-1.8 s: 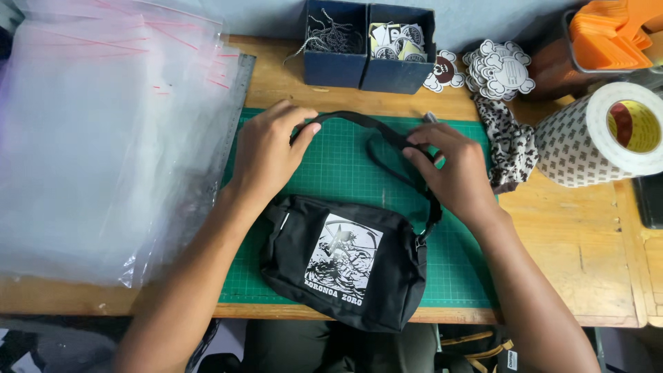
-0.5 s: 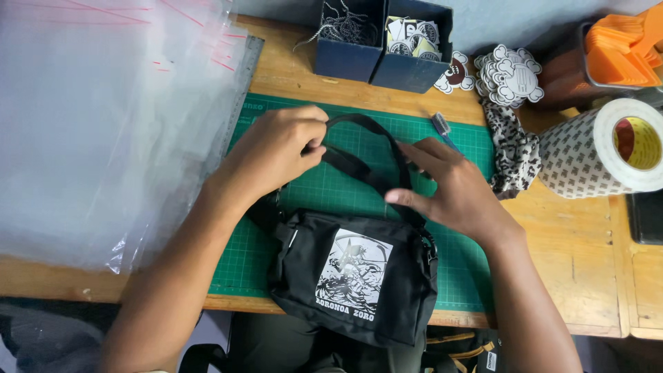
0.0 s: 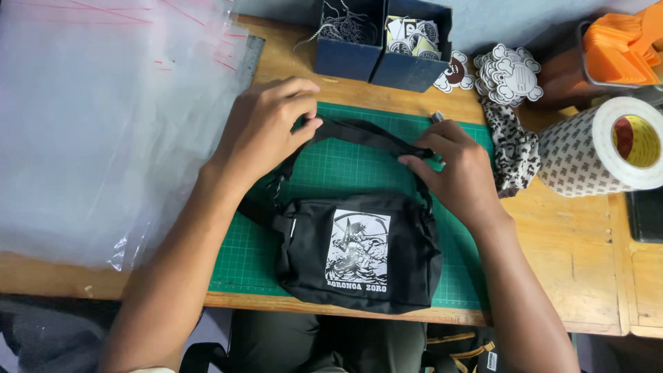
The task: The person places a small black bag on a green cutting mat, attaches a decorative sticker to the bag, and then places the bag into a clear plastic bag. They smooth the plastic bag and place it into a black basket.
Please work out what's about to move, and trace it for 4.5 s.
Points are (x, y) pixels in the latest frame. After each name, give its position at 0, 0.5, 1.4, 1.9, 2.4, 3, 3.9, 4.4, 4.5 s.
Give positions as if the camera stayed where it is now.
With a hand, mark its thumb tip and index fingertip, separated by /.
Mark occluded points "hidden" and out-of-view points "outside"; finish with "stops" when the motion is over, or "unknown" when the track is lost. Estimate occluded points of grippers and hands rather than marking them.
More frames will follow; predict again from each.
small black bag with white print: (358, 252) (359, 253) (349, 237) (348, 238) (347, 238) (347, 235) (347, 210) (343, 206) (341, 203)
left hand: (316, 119)/(301, 124) (311, 193)/(311, 172) (316, 149)/(311, 150) (306, 142)/(325, 121) (305, 138)/(337, 124) (301, 124)/(338, 122) (348, 160)/(350, 170) (351, 169)/(365, 161) (362, 168)/(372, 159)
right hand: (405, 160)/(415, 148) (414, 168)/(412, 140) (399, 170)/(393, 155) (410, 164)/(405, 152) (384, 209)/(392, 142) (388, 184)/(382, 155) (400, 169)/(398, 149) (388, 193)/(389, 177) (386, 201)/(382, 192)

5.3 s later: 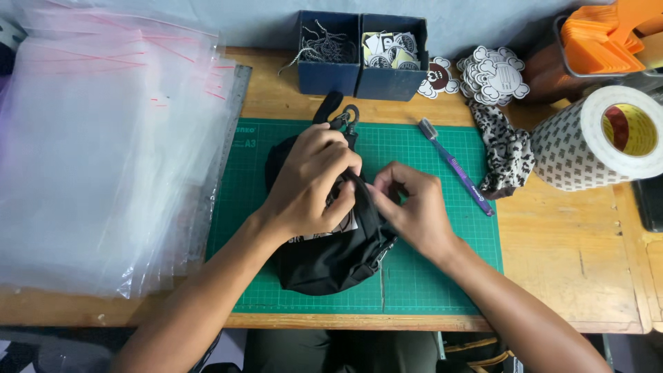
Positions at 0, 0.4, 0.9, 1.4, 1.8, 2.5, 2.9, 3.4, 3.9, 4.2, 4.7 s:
small black bag with white print: (329, 216) (333, 212) (351, 215) (357, 209) (350, 222) (360, 200) (358, 199) (355, 200) (355, 204) (359, 202) (363, 198)
left hand: (350, 182)/(355, 175) (347, 160)/(349, 149) (320, 160)/(311, 161) (321, 144)/(321, 154) (331, 151)/(319, 162) (363, 181)/(374, 149) (357, 201)/(361, 149) (358, 244)/(357, 148) (357, 265)/(353, 147) (367, 269)/(354, 141) (320, 152)/(324, 139)
right hand: (365, 189)/(372, 194) (357, 213)/(352, 172) (389, 173)/(389, 158) (410, 160)/(400, 150) (385, 190)/(403, 204) (360, 191)/(368, 156) (356, 205)/(363, 149) (354, 239)/(355, 161) (355, 257)/(360, 157) (360, 258)/(363, 151) (424, 146)/(424, 143)

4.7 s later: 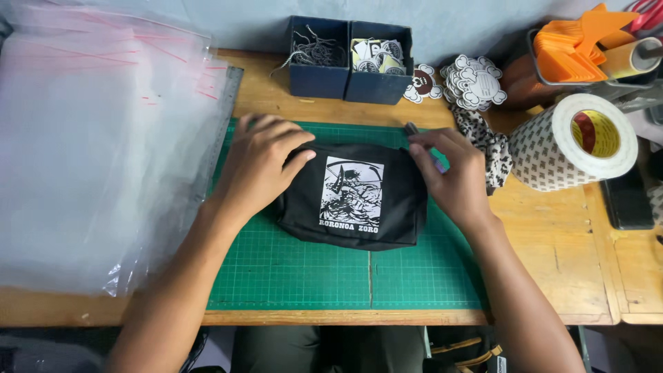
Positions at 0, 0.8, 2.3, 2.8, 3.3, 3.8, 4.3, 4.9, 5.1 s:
small black bag with white print: (351, 195) (336, 193) (356, 197) (356, 197) (354, 194) (343, 195) stops
thin tag string: hidden hidden (408, 155) (480, 146) hidden hidden hidden hidden hidden
left hand: (310, 152)/(314, 139) (361, 196)/(364, 165) (417, 124)/(423, 129) (454, 160)/(449, 148) (411, 187)/(414, 162) (408, 185)/(399, 173) (396, 178)/(396, 168) (394, 180)/(389, 170) (392, 182)/(388, 170)
right hand: (409, 146)/(409, 144) (356, 90)/(356, 81) (458, 147)/(463, 118) (515, 141)/(514, 149) (419, 162)/(424, 150) (410, 166)/(408, 164) (416, 159)/(411, 164) (416, 160)/(413, 161) (418, 159)/(416, 159)

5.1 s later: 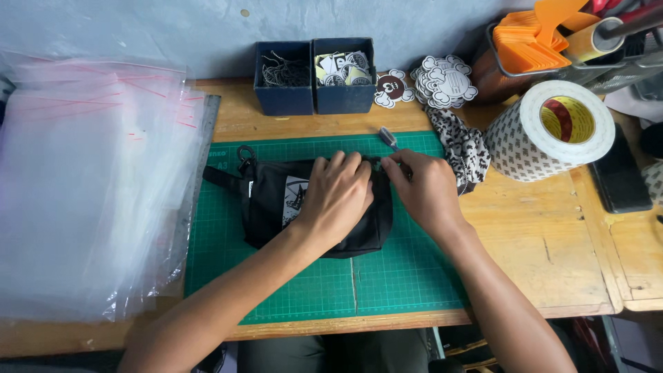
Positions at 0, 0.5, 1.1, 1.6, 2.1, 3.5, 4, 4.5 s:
left hand: (367, 188)/(363, 177) (371, 183)/(367, 172) (371, 175)/(370, 171) (370, 171)/(371, 173) (371, 172)/(374, 168) (368, 173)/(363, 156) (370, 171)/(373, 160) (362, 165)/(375, 157)
right hand: (390, 163)/(390, 163) (391, 163)/(388, 164) (391, 168)/(390, 167) (397, 149)/(393, 146) (384, 163)/(379, 155) (382, 168)/(381, 166) (379, 178)/(384, 176) (379, 176)/(384, 174)

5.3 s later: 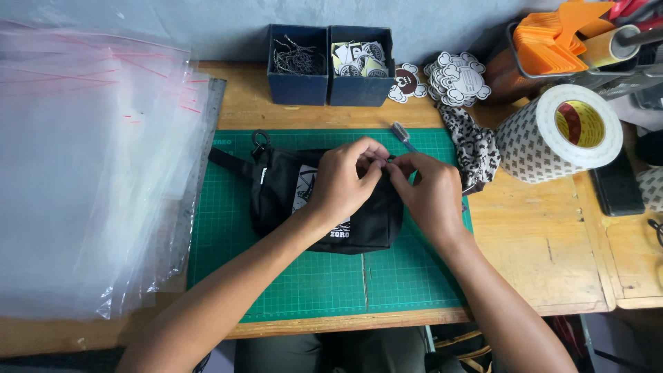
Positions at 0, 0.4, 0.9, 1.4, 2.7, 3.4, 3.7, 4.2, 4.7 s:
brown and white crossbones tag: (406, 82) (406, 82) (406, 82) (406, 82) (406, 82) (406, 82) (404, 81) (422, 61) (431, 148)
thin tag string: hidden hidden (391, 158) (398, 159) (412, 160) (400, 139) (403, 137) (398, 135) (404, 138)
left hand: (380, 164)/(388, 156) (383, 163)/(383, 159) (379, 150)/(378, 148) (393, 159)/(395, 155) (410, 176)/(417, 165) (389, 148)/(394, 157) (387, 149)/(394, 153) (382, 144)/(391, 153) (381, 144)/(389, 150)
right hand: (391, 168)/(393, 168) (393, 168)/(394, 168) (405, 157)/(403, 158) (388, 166)/(391, 164) (405, 156)/(405, 161) (422, 75)/(419, 72) (395, 98)/(399, 74) (408, 81)/(446, 37) (437, 151)/(429, 133)

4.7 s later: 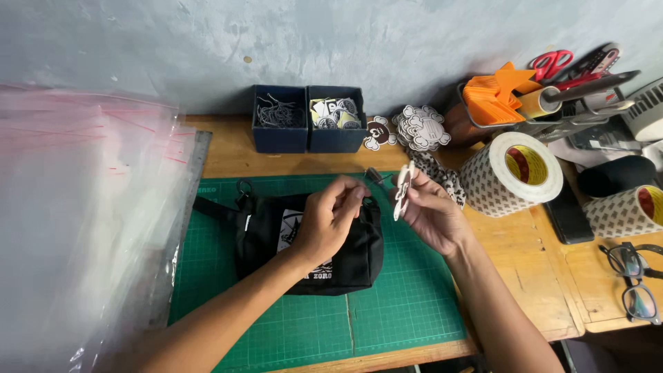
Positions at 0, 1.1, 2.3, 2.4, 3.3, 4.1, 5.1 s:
brown and white crossbones tag: (404, 191) (409, 187) (390, 201) (392, 200) (386, 202) (371, 220) (385, 218)
thin tag string: (379, 183) (384, 187) (378, 203) (377, 203) hidden hidden (359, 181)
left hand: (359, 190)/(366, 194) (372, 195)/(378, 195) (375, 202)/(381, 202) (373, 203)/(379, 202) (364, 192)/(368, 186) (339, 193)/(345, 210) (367, 190)/(368, 186)
right hand: (409, 194)/(401, 177) (413, 186)/(409, 179) (397, 200)/(394, 187) (397, 199)/(397, 187) (389, 203)/(404, 184) (364, 210)/(361, 190) (358, 206)/(362, 213)

